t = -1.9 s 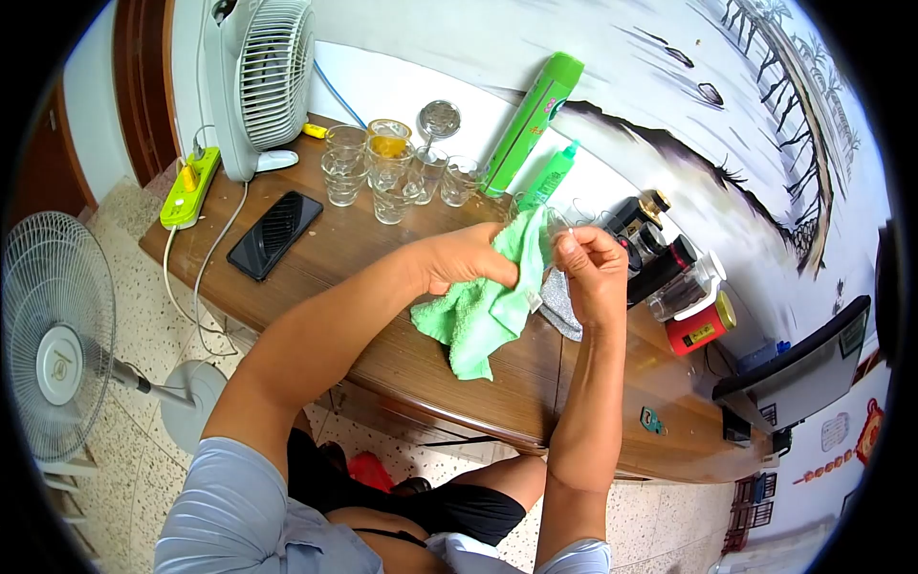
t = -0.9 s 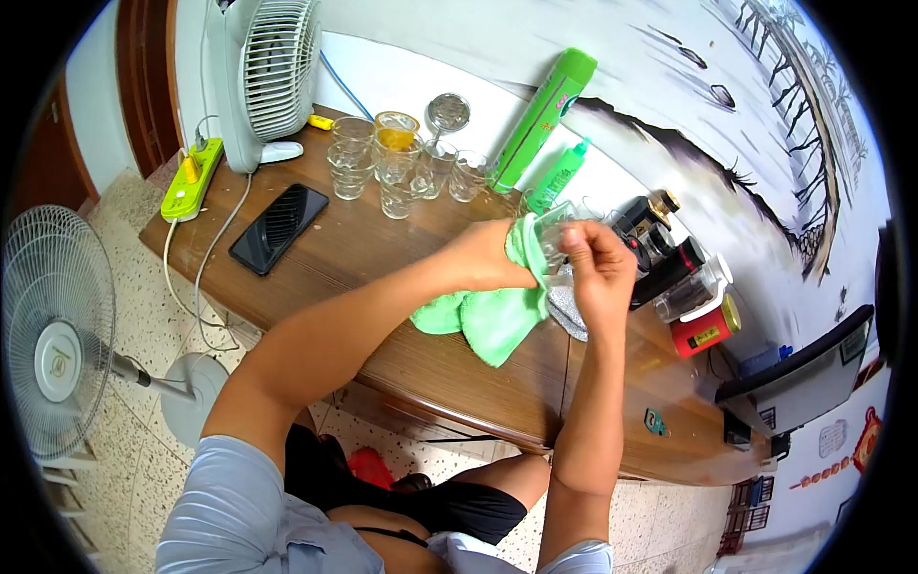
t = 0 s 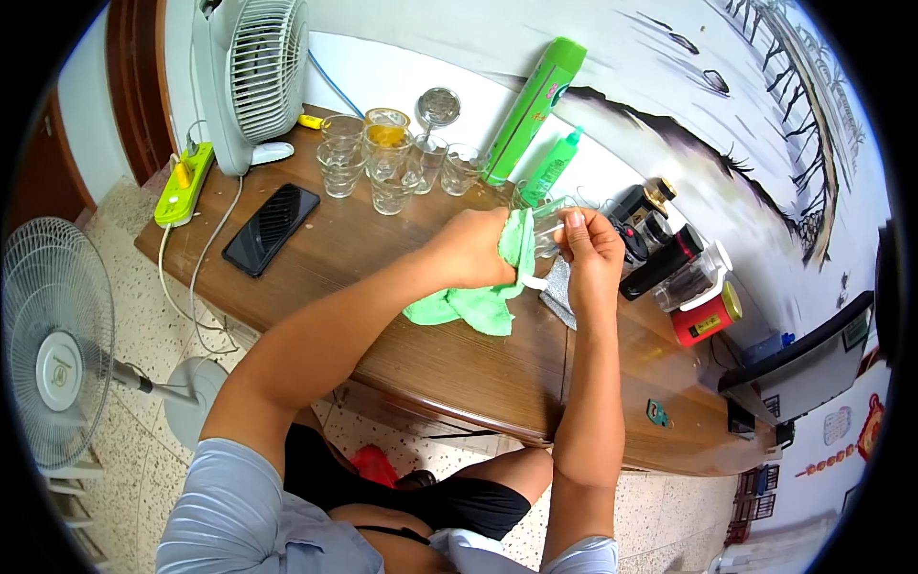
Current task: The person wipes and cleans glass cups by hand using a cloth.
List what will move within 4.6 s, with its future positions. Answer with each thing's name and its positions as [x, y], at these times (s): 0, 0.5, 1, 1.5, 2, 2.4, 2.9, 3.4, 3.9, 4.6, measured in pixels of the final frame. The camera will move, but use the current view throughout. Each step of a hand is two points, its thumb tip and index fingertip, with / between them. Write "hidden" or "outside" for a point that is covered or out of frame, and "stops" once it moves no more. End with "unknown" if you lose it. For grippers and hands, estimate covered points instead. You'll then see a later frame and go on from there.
left hand: [515, 271]/[510, 237] [523, 258]/[519, 217] [541, 260]/[534, 227] [534, 281]/[543, 247] [518, 261]/[510, 222] [534, 249]/[559, 245] [545, 222]/[560, 226] [513, 185]/[548, 229] [535, 263]/[551, 251] [513, 255]/[506, 229]
right hand: [570, 214]/[559, 219] [519, 237]/[518, 238] [526, 231]/[520, 233] [557, 224]/[550, 221] [525, 222]/[520, 226] [577, 227]/[560, 219] [538, 255]/[529, 227] [516, 271]/[501, 242] [559, 243]/[558, 226] [493, 246]/[504, 270]

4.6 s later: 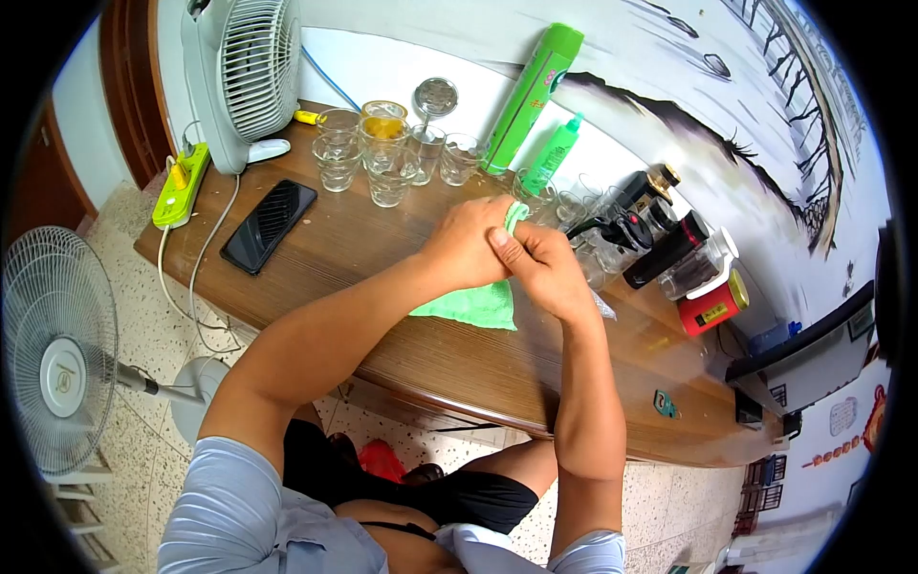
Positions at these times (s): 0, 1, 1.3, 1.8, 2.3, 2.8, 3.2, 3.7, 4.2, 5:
green cloth: [476, 298] [504, 265] [506, 279] [479, 289] [475, 291] [498, 284] [503, 295] [492, 302] [477, 305] [472, 286]
left hand: [514, 244]/[507, 218] [528, 188]/[558, 223] [537, 236]/[558, 229] [522, 258]/[515, 216] [531, 263]/[533, 225] [540, 238]/[545, 236] [552, 254]/[542, 223] [526, 273]/[537, 208] [519, 235]/[522, 195] [503, 182]/[522, 216]
right hand: [493, 236]/[505, 260] [549, 231]/[539, 212] [569, 222]/[559, 212] [536, 209]/[537, 222] [542, 208]/[540, 221] [533, 227]/[522, 238] [525, 215]/[516, 222] [561, 201]/[551, 213] [517, 217]/[512, 231] [507, 219]/[522, 228]

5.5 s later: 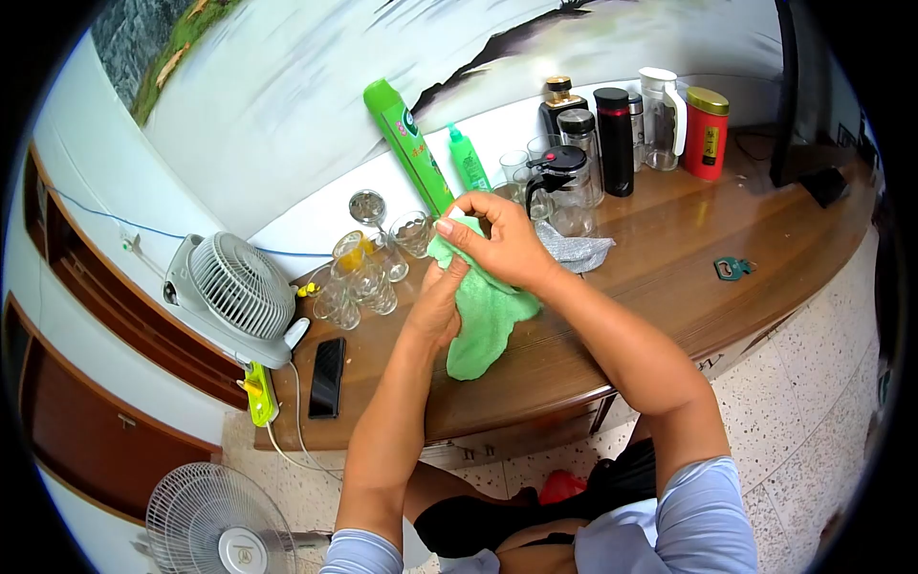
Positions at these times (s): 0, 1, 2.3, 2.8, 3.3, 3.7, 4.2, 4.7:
green cloth: [482, 307] [482, 318] [478, 315] [476, 310] [491, 314] [481, 324] [475, 322] [478, 330]
left hand: [461, 251]/[473, 231] [476, 267]/[454, 224] [471, 267]/[453, 235] [431, 242]/[425, 229] [451, 249]/[471, 231] [419, 237]/[464, 227] [432, 244]/[466, 242] [426, 239]/[459, 237]
right hand: [440, 228]/[450, 224] [440, 244]/[455, 226] [444, 234]/[468, 190] [441, 239]/[448, 206] [449, 213]/[462, 209] [434, 240]/[449, 246] [443, 235]/[458, 249] [436, 253]/[452, 262]

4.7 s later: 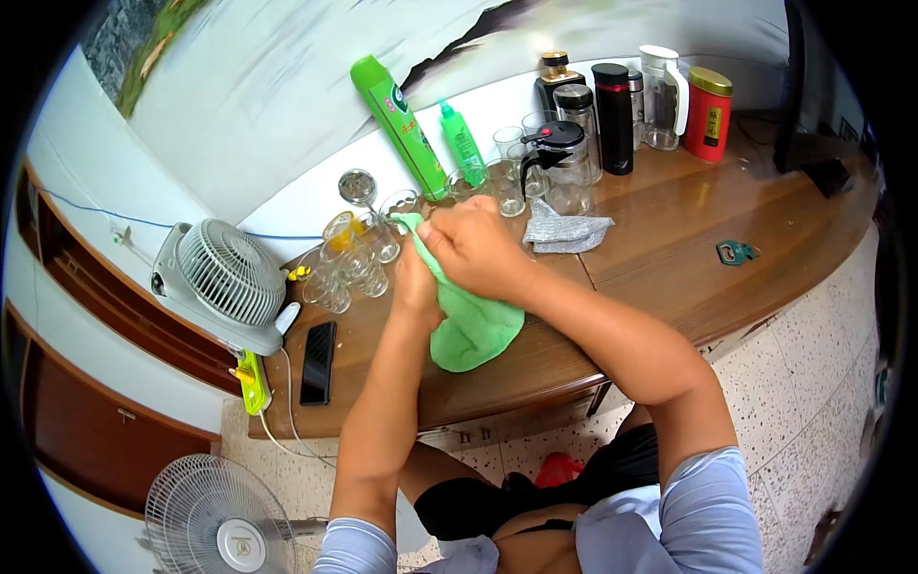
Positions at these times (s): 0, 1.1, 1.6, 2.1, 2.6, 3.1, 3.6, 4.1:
green cloth: [470, 313] [484, 296] [461, 321] [482, 297] [468, 316] [487, 301] [467, 311] [503, 299]
left hand: [416, 218]/[450, 215] [450, 228]/[484, 227] [411, 225]/[448, 215] [457, 231]/[489, 243] [424, 227]/[453, 223] [446, 218]/[494, 222] [401, 215]/[448, 209] [474, 230]/[484, 222]
right hand: [425, 232]/[443, 241] [452, 187]/[469, 209] [420, 247]/[439, 258] [459, 179]/[475, 203] [422, 232]/[447, 249] [445, 186]/[463, 206] [415, 240]/[436, 249] [463, 166]/[476, 197]

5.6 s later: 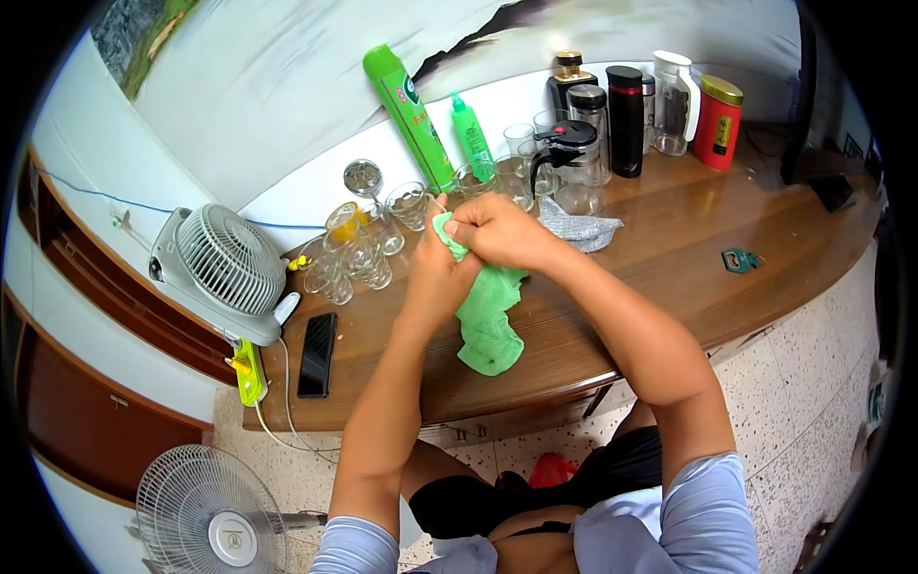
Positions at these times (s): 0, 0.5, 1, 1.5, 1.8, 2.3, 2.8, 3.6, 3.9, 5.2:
green cloth: [488, 301] [469, 290] [493, 293] [486, 298] [471, 288] [494, 292] [490, 306] [481, 287] [486, 271] [446, 281]
left hand: [483, 244]/[441, 194] [414, 198]/[468, 201] [501, 250]/[472, 225] [467, 222]/[471, 214] [415, 198]/[461, 208] [502, 250]/[459, 196] [470, 230]/[462, 214] [419, 202]/[450, 207] [468, 214]/[472, 203] [410, 208]/[443, 200]
right hand: [445, 230]/[458, 243] [450, 220]/[442, 241] [474, 197]/[477, 208] [440, 214]/[467, 246] [449, 222]/[435, 226] [470, 207]/[462, 190] [440, 232]/[434, 204] [443, 212]/[451, 207] [466, 174]/[486, 205] [425, 232]/[430, 188]

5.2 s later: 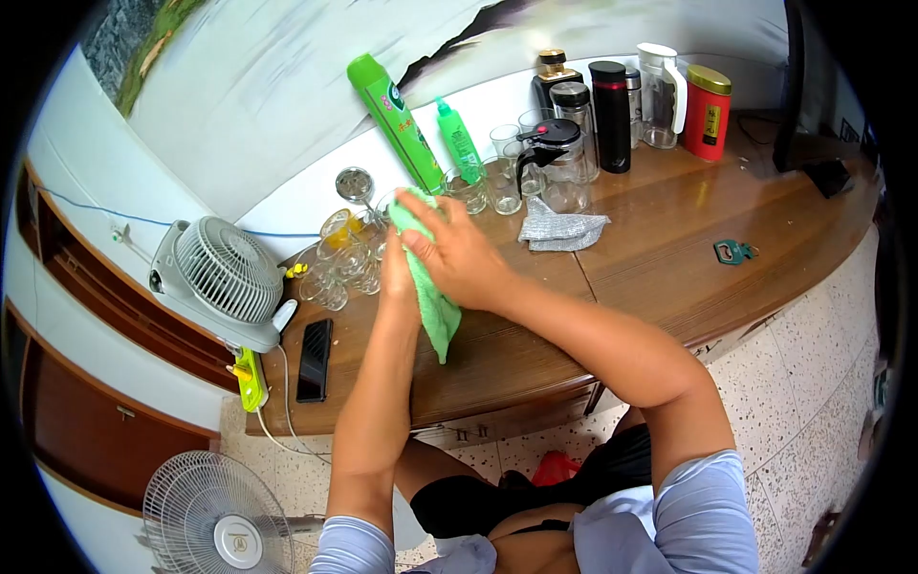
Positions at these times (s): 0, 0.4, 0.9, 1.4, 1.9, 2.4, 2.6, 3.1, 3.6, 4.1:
green cloth: [433, 284] [441, 272] [432, 268] [435, 258] [459, 253] [403, 239] [425, 242] [417, 238] [433, 263] [425, 271]
small clear glass cup: hidden hidden [436, 221] [436, 214] [472, 169] [428, 245] [435, 227] [448, 208] [435, 218] hidden
left hand: [395, 215]/[428, 205] [404, 218]/[437, 207] [395, 221]/[408, 206] [384, 217]/[420, 207] [420, 224]/[464, 223] [358, 223]/[392, 194] [383, 225]/[419, 203] [399, 223]/[420, 198] [385, 224]/[429, 202] [372, 224]/[393, 192]
right hand: [408, 238]/[413, 195] [417, 199]/[424, 187] [395, 238]/[415, 209] [409, 241]/[425, 192] [441, 177]/[472, 155] [400, 263]/[416, 234] [402, 242]/[426, 215] [420, 215]/[434, 209] [405, 226]/[427, 204] [411, 229]/[419, 215]

